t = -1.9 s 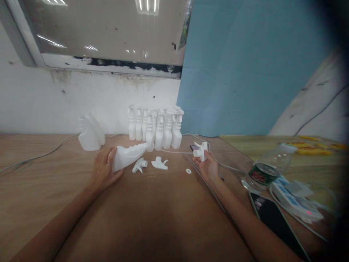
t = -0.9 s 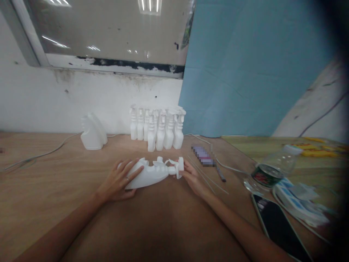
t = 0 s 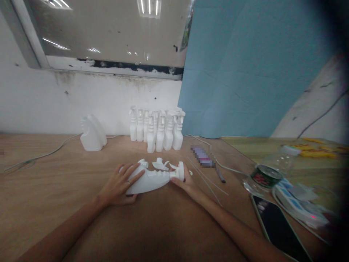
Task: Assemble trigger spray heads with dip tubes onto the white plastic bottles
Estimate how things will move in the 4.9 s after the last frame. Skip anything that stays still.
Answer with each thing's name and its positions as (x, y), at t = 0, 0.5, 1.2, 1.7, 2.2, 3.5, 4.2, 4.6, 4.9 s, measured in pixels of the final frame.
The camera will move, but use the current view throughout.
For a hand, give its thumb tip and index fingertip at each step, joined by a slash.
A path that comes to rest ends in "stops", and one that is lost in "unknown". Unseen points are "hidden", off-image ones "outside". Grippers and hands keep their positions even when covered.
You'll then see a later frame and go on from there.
white plastic bottle: (145, 181) (145, 182) (145, 185) (144, 183) (113, 193) (123, 146) (144, 138) stops
white trigger spray head with dip tube: (179, 171) (179, 172) (180, 178) (179, 176) (162, 197) (113, 118) (144, 114) stops
left hand: (133, 191)/(144, 171) (133, 191)/(144, 171) (132, 194)/(144, 174) (134, 193)/(143, 171) (151, 204)/(152, 187) (126, 156)/(115, 143) (144, 150)/(137, 137) (143, 150)/(139, 141) (146, 168)/(145, 159)
right hand: (172, 177)/(175, 168) (171, 179)/(174, 166) (172, 179)/(176, 186) (170, 178)/(170, 177) (154, 210)/(155, 199) (167, 182)/(164, 173) (167, 182)/(163, 175) (172, 178)/(168, 179) (188, 171)/(185, 169)

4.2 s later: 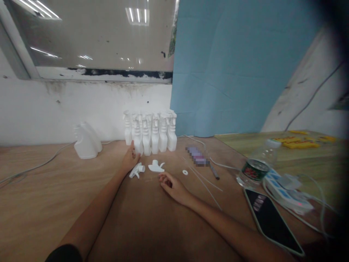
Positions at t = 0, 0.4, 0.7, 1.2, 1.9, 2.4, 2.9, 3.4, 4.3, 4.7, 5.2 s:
white trigger spray head: (136, 170) (136, 170) (137, 169) (146, 185) (150, 186) (152, 187) stops
thin translucent dip tube: (208, 189) (208, 189) (208, 189) (208, 189) (208, 189) (208, 189) (208, 189) (208, 189) (205, 187) (206, 188) (185, 176)
left hand: (140, 154)/(132, 141) (138, 154)/(134, 146) (141, 171)/(141, 162) (149, 188)/(151, 179) (153, 189)/(157, 183) (152, 196)/(159, 184) stops
right hand: (163, 184)/(159, 177) (167, 179)/(164, 181) (183, 171)/(180, 170) (185, 168)/(184, 170) (160, 190)/(154, 185) (159, 193)/(156, 186) (160, 193)/(155, 189) (157, 193)/(153, 185) (198, 176)/(198, 178) (195, 176)/(196, 175) (182, 166)/(183, 168)

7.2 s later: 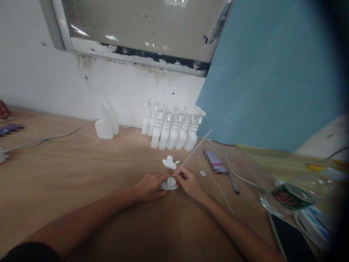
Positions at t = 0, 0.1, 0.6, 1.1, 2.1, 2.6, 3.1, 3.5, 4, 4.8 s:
white plastic bottle: (104, 127) (104, 127) (104, 127) (104, 127) (104, 127) (105, 124) (109, 128) (120, 136) (131, 151) (138, 158)
white trigger spray head: (170, 184) (170, 184) (169, 184) (168, 184) (190, 175) (198, 166) (197, 167) (199, 165) (216, 162) (207, 163)
thin translucent dip tube: (193, 152) (193, 153) (190, 157) (177, 162) (162, 155) (162, 161) (161, 166) (162, 171) (190, 153) (185, 163)
left hand: (166, 191)/(171, 180) (166, 191)/(171, 181) (166, 191)/(171, 181) (166, 191)/(169, 182) (128, 138)/(126, 138) (117, 132)/(94, 125) (113, 134)/(103, 130) (119, 143)/(115, 136) (121, 143)/(122, 143) (128, 147)/(129, 147)
right hand: (173, 173)/(176, 178) (173, 174)/(176, 179) (171, 176)/(175, 181) (170, 176)/(174, 181) (187, 177)/(188, 168) (195, 168)/(190, 170) (193, 167)/(189, 172) (199, 165)/(194, 171) (215, 160)/(214, 165) (205, 163)/(204, 167)

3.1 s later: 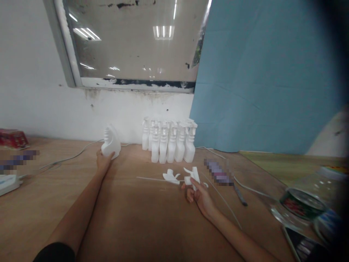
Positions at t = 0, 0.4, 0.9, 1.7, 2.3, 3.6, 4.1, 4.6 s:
white plastic bottle: (111, 146) (120, 153) (131, 167) (137, 173) (148, 182) (149, 184) stops
white trigger spray head: (194, 178) (195, 176) (211, 171) (203, 173) (189, 184) (190, 185) stops
thin translucent dip tube: (158, 180) (159, 184) (185, 165) (182, 175) hidden hidden hidden hidden
left hand: (114, 152)/(105, 149) (120, 160)/(116, 154) (120, 160)/(123, 160) (127, 164)/(129, 164) (138, 171)/(138, 169) (140, 173)/(139, 170) stops
right hand: (190, 179)/(187, 184) (195, 176)/(192, 182) (210, 170)/(210, 174) (201, 173)/(201, 178) (185, 185)/(181, 182) (182, 189)/(185, 182) (181, 189)/(184, 183) (181, 188)/(181, 186)

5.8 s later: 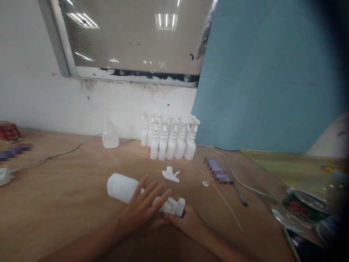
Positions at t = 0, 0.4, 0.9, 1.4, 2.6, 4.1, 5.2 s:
white plastic bottle: (129, 191) (125, 192) (123, 194) (152, 182) (147, 144) stops
white trigger spray head: (177, 207) (175, 212) (174, 212) (193, 188) (147, 118) (147, 121) (147, 121)
white trigger spray head: (170, 175) (170, 175) (170, 175) (170, 175) (171, 176) (170, 190) (166, 191)
small white ring gasket: (206, 183) (206, 183) (206, 183) (206, 183) (206, 183) (179, 178) hidden
left hand: (163, 213)/(169, 189) (161, 211)/(171, 191) (162, 214)/(168, 195) (140, 186)/(143, 169) (151, 153)/(144, 149) (170, 196)/(171, 189) (168, 196)/(169, 190)
right hand: (166, 213)/(166, 202) (165, 215)/(164, 200) (164, 217)/(165, 206) (185, 192)/(186, 182) (175, 183)/(173, 170) (181, 178)/(176, 178) (170, 194)/(164, 186)

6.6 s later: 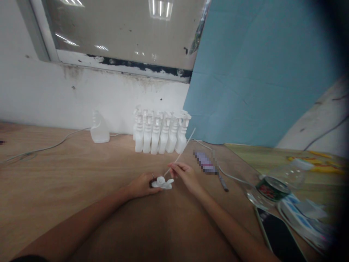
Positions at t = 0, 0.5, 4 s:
white plastic bottle: (100, 130) (100, 130) (120, 157)
white trigger spray head: (162, 183) (161, 183) (204, 156)
left hand: (162, 190)/(164, 183) (161, 190)/(166, 182) (110, 151)/(110, 149)
right hand: (172, 165)/(170, 167) (164, 170)/(166, 176) (208, 154)/(206, 154)

